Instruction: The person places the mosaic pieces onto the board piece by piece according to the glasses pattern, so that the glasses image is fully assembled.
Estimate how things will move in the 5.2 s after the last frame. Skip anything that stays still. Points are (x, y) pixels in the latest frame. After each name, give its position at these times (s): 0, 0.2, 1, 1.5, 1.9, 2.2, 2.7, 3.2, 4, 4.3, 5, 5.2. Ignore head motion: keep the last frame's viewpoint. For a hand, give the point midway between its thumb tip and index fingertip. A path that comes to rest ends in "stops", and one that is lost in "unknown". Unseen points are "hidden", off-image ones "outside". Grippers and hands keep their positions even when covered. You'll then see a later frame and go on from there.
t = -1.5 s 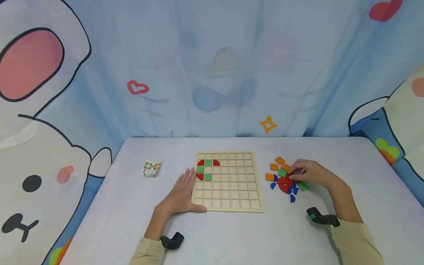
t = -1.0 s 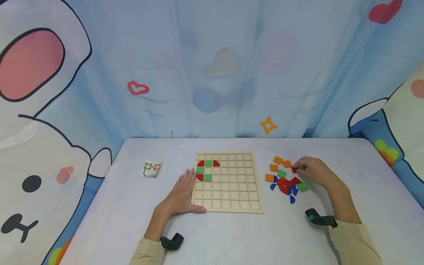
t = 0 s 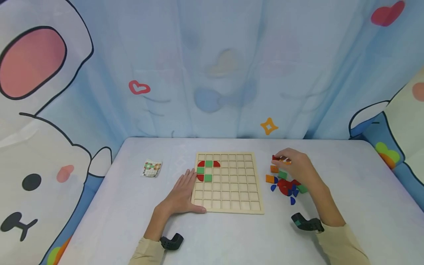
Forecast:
red quarter-circle tile: (276, 158) (252, 164) (217, 177) stops
green square tile: (282, 174) (282, 174) (282, 174) (282, 174) (282, 174) (282, 174) (282, 174) (281, 175) (283, 174) (283, 175) (281, 168) (266, 165)
right hand: (283, 161) (261, 166) (225, 179) (225, 179) (247, 169) (283, 167) (293, 175) (292, 178) (292, 178) (290, 177) (287, 170) (274, 168)

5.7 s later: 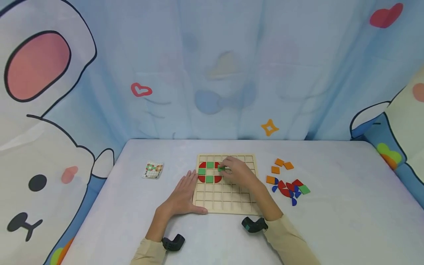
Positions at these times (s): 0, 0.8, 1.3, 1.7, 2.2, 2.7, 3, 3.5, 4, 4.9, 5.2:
green square tile: (304, 189) (304, 189) (304, 189) (304, 189) (304, 189) (304, 189) (304, 189) (303, 188) (306, 185) (249, 171) (229, 170)
right hand: (232, 169) (228, 173) (227, 175) (227, 174) (259, 179) (312, 185) (313, 187) (311, 188) (312, 186) (260, 171) (239, 170)

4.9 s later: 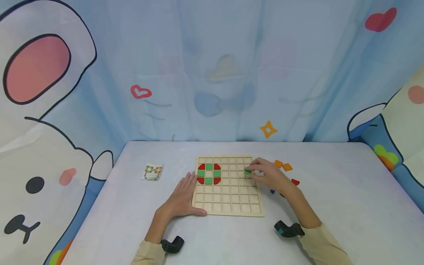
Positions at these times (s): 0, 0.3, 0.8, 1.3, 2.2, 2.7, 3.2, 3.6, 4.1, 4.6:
green square tile: (248, 172) (228, 172) (226, 174) stops
right hand: (259, 172) (238, 172) (236, 173) (234, 174) (234, 175) (255, 168) (296, 165) (301, 177) stops

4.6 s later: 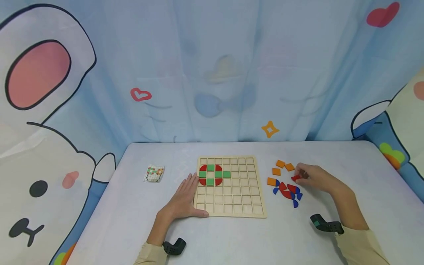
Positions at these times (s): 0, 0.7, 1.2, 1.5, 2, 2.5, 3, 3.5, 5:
red quarter-circle tile: (295, 177) (271, 165) (240, 162) (234, 166) stops
right hand: (304, 179) (279, 163) (250, 162) (243, 163) (244, 166) (246, 170) (247, 172) (279, 175) (302, 193)

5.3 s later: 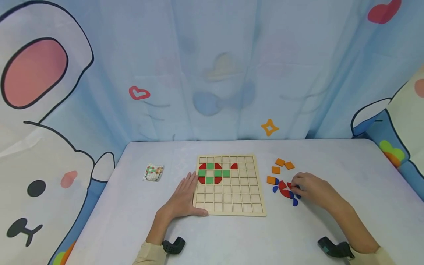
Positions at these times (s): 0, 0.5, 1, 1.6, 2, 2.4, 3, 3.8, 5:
orange square tile: (276, 170) (274, 170) (249, 168) (234, 173) stops
red quarter-circle tile: (290, 185) (290, 185) (290, 185) (290, 185) (290, 185) (290, 185) (291, 185) (291, 179) (235, 181)
right hand: (299, 189) (286, 175) (260, 170) (246, 176) (245, 176) (260, 180) (299, 187) (298, 183) (245, 182)

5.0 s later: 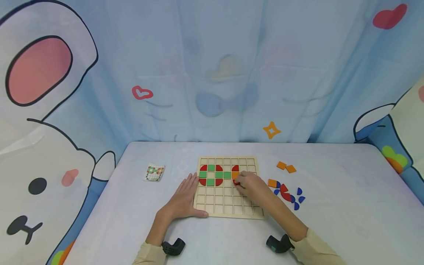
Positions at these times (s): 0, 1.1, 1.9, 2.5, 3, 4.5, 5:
orange square tile: (291, 169) (291, 169) (291, 169) (291, 169) (269, 168) (245, 184) (245, 183)
right hand: (246, 184) (255, 175) (297, 165) (298, 171) (275, 170) (253, 185) (262, 176)

